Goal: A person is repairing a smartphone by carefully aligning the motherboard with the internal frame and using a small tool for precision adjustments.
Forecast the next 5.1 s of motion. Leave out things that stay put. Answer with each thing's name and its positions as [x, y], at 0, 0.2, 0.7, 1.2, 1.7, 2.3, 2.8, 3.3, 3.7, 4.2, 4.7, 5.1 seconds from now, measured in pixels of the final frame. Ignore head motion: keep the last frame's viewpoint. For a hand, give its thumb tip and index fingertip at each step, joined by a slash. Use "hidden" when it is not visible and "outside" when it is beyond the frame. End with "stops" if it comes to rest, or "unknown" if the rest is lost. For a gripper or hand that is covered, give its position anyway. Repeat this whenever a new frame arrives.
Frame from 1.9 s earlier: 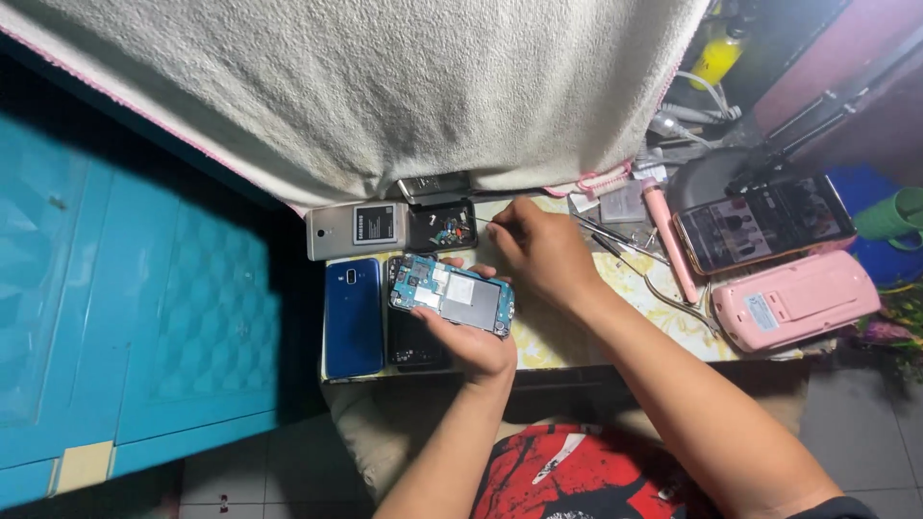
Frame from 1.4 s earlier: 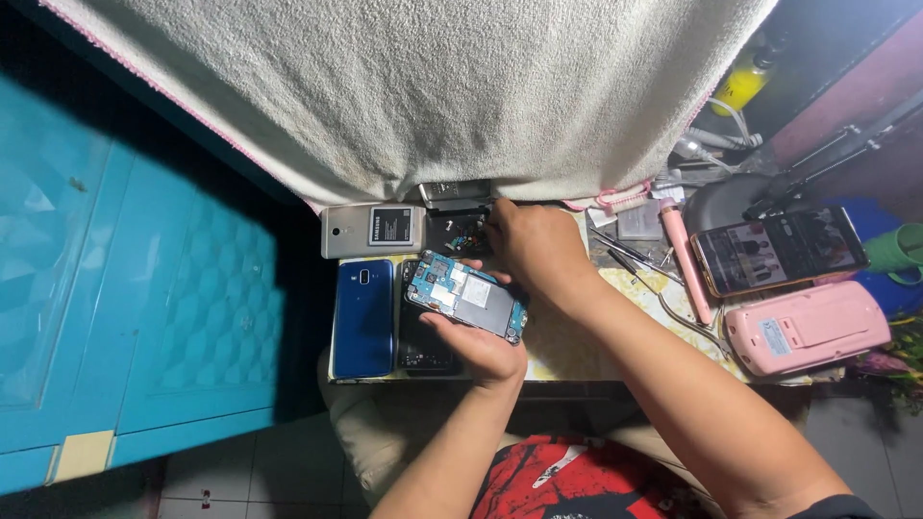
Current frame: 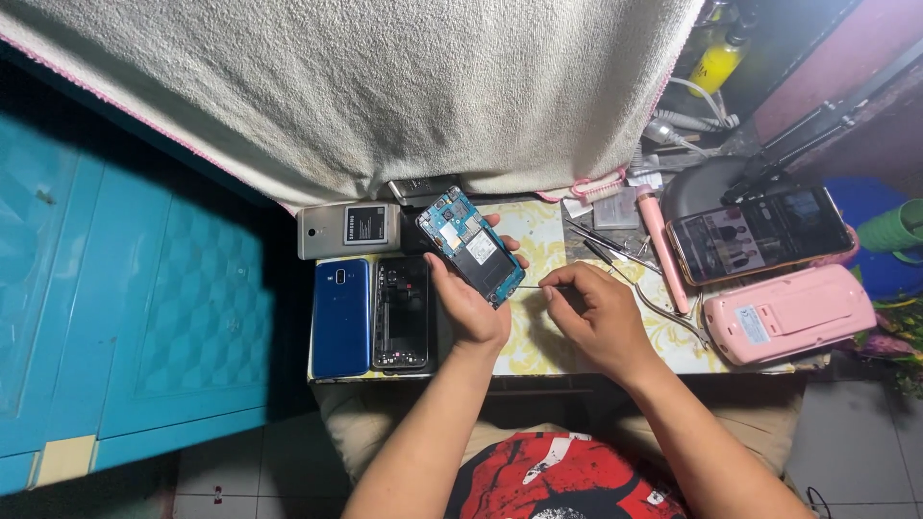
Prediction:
opened phone with blue motherboard: [470, 247] [471, 246] [482, 245] [481, 243] [482, 243] [482, 243] [480, 244] [481, 244] [480, 245] [431, 282] [431, 280] [441, 267]
small precision screwdriver: [539, 287] [539, 286] [535, 290] [541, 293] [540, 291] [543, 293] [546, 288] [543, 291] [539, 291] [486, 220] [505, 222] [520, 224]
left hand: [427, 255]/[466, 215] [429, 254]/[471, 217] [452, 251]/[494, 229] [453, 250]/[493, 229] [452, 252]/[492, 231] [452, 248]/[497, 227] [453, 250]/[496, 226] [449, 249]/[496, 226] [453, 249]/[495, 229] [399, 299]/[420, 257] [405, 299]/[421, 257] [415, 278]/[433, 236]
right hand: [546, 291]/[547, 287] [545, 289]/[544, 285] [549, 286]/[559, 299] [553, 285]/[566, 310] [548, 283]/[557, 296] [547, 295]/[561, 294] [559, 291]/[564, 286] [552, 293]/[555, 289] [557, 278]/[574, 324] [491, 218]/[503, 221] [462, 259]/[470, 215] [530, 219]/[528, 228]

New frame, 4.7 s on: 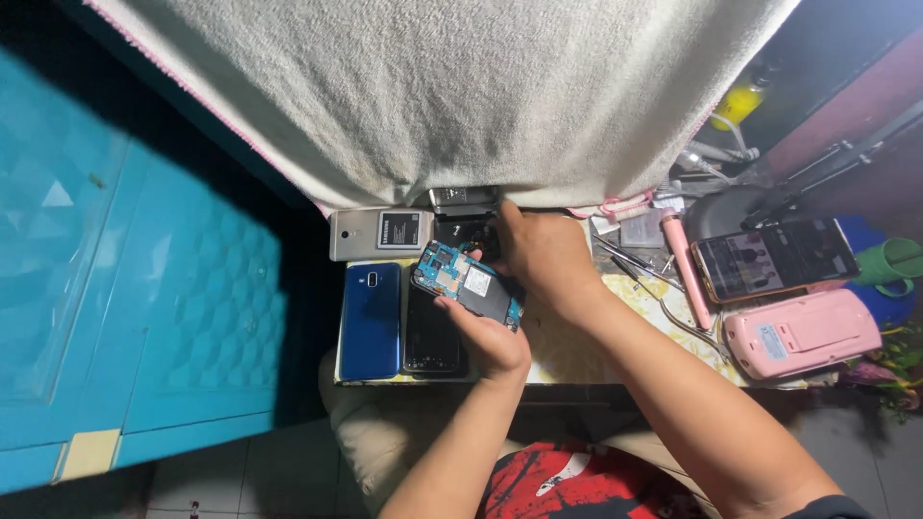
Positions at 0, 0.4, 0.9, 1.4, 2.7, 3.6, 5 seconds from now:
opened phone with blue motherboard: [469, 285] [479, 273] [517, 250] [517, 248] [526, 246] [534, 242] [526, 246]
small precision screwdriver: [550, 233] [566, 235] [587, 295] [585, 301] [592, 298] [596, 293] [591, 301]
left hand: [443, 302]/[459, 263] [455, 282]/[471, 243] [462, 261]/[514, 219] [460, 262]/[514, 218] [499, 247]/[538, 231] [504, 243]/[554, 229] [478, 261]/[535, 228]
right hand: [498, 267]/[511, 225] [574, 231]/[569, 240] [597, 294]/[593, 296] [586, 305]/[588, 299] [594, 297]/[592, 296] [593, 300]/[597, 301] [591, 299]/[604, 322]

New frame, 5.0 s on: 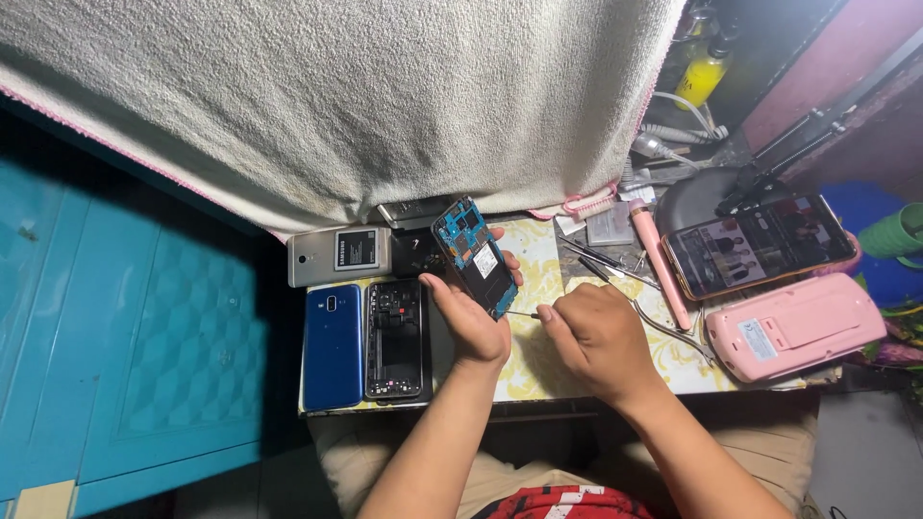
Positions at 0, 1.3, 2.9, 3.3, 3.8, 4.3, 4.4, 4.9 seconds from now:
opened phone with blue motherboard: [476, 258] [478, 271] [530, 311] [530, 312] [513, 328] [526, 346] [527, 347] [535, 345]
small precision screwdriver: [534, 316] [548, 287] [555, 297] stops
left hand: [426, 279]/[486, 237] [431, 270]/[475, 227] outside/[647, 459] [408, 442]/[456, 494] [508, 298]/[504, 261] [519, 307]/[518, 267] [518, 308]/[518, 269] [493, 316]/[493, 272]
right hand: [543, 310]/[563, 334] [560, 284]/[566, 281] [579, 298]/[549, 303] [575, 313]/[551, 308] [565, 323]/[547, 329] [553, 302]/[532, 329] [555, 301]/[533, 331] [569, 303]/[544, 319]

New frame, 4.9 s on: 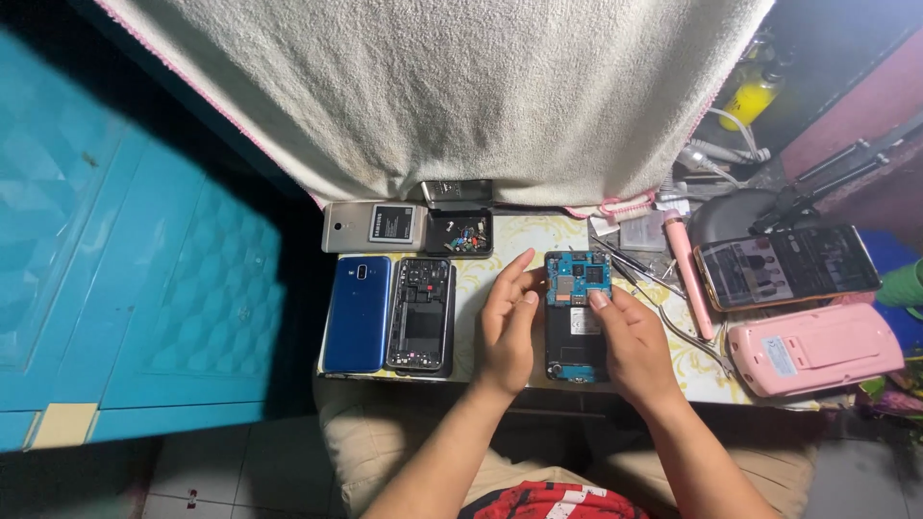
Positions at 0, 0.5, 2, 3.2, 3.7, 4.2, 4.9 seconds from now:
opened phone with blue motherboard: [578, 316] [511, 332] [503, 322] [531, 263] stops
hollow phone mid-frame: [420, 314] [420, 314] [604, 313] [601, 321] [533, 334] [554, 342] [580, 342]
small pink brush: [629, 206] [629, 206] [629, 206] [629, 206] [629, 206] [631, 233] [636, 284]
left hand: [525, 295]/[529, 253] [473, 310]/[529, 291] [493, 325]/[476, 273] [528, 299]/[521, 250] [472, 274]/[520, 244] [495, 276]/[547, 252] [524, 278]/[577, 253]
right hand: [603, 290]/[575, 305] [559, 286]/[565, 347] [645, 399]/[630, 389] [634, 397]/[629, 396] [613, 267]/[603, 237] [615, 216]/[614, 218] [637, 311]/[640, 299]

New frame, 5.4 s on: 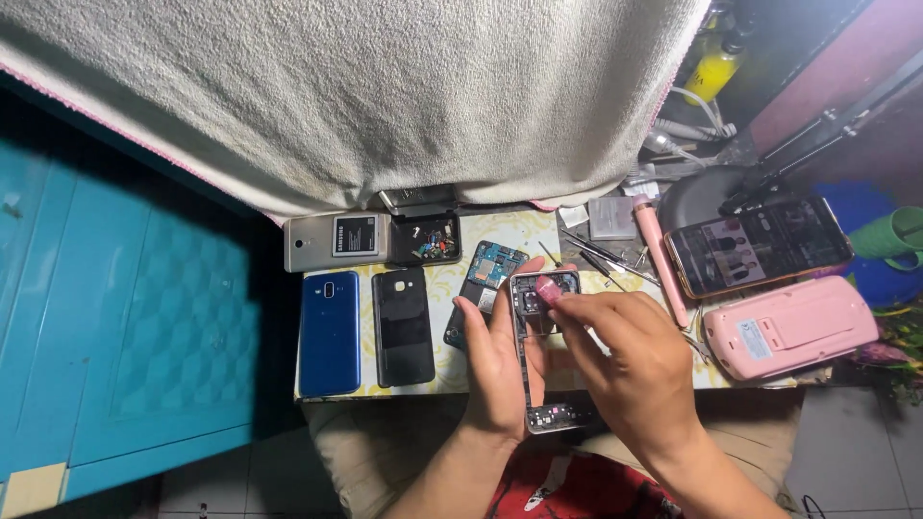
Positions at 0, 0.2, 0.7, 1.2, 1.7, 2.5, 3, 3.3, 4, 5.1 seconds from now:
hollow phone mid-frame: [549, 352] [545, 347] [547, 334] [545, 332] [541, 329] [551, 348] [533, 335] [534, 340] [531, 340] [541, 345]
small pink brush: [552, 293] [576, 307] [562, 399] [551, 395] [570, 396] [561, 317] [513, 301] [505, 302] [518, 292] [529, 296]
left hand: [457, 300]/[544, 261] [450, 294]/[530, 257] [447, 314]/[521, 261] [443, 321]/[522, 262] [452, 323]/[523, 267] [477, 300]/[533, 265] [465, 299]/[520, 264] [457, 302]/[529, 269] [451, 300]/[528, 261] [468, 296]/[541, 269]
right hand: [563, 316]/[561, 299] [599, 321]/[610, 279] [513, 421]/[534, 319] [506, 413]/[518, 325] [524, 396]/[514, 332] [584, 323]/[554, 294] [526, 358]/[510, 323] [526, 350]/[513, 320] [530, 336]/[526, 315] [547, 341]/[536, 318]

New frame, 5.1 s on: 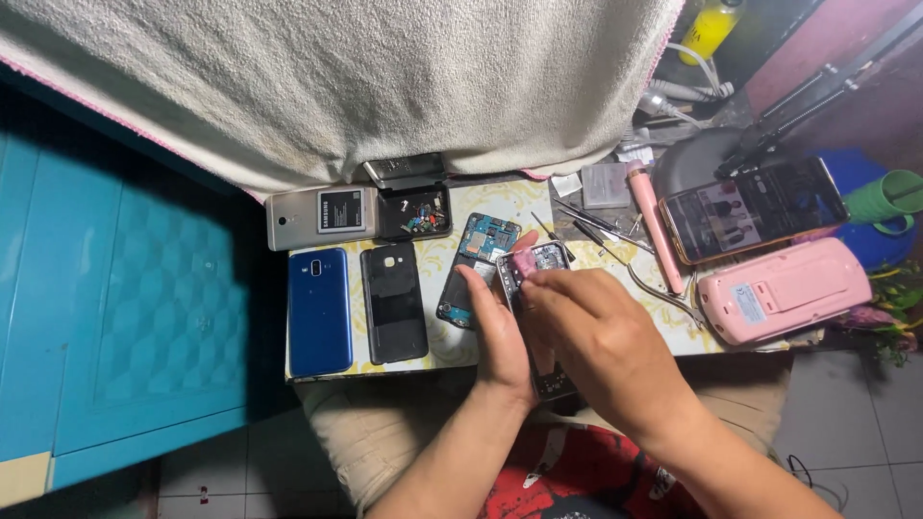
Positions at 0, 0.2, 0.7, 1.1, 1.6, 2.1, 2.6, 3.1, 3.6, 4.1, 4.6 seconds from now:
hollow phone mid-frame: [537, 317] [539, 320] [560, 330] [558, 330] [557, 324] [559, 325] [556, 322] [547, 300] [546, 282] [539, 300] [543, 307]
small pink brush: [525, 267] [521, 276] [526, 271] [519, 272] [534, 259] [589, 236] [580, 275] [580, 313] [544, 323] hidden hidden
left hand: [461, 270]/[536, 240] [456, 269]/[531, 234] [486, 266]/[553, 239] [507, 266]/[545, 236] [507, 265]/[543, 236] [510, 265]/[551, 241] [508, 262]/[545, 240] [498, 247]/[529, 222] [474, 248]/[515, 216] [449, 279]/[523, 227] [461, 265]/[524, 224]
right hand: [544, 312]/[532, 289] [542, 318]/[532, 292] [543, 294]/[534, 269] [547, 296]/[527, 273] [552, 290]/[544, 265] [592, 243]/[591, 226] [583, 274]/[596, 273] [589, 318]/[599, 318] [548, 329]/[559, 334] [544, 248]/[556, 249] [544, 246]/[555, 249]

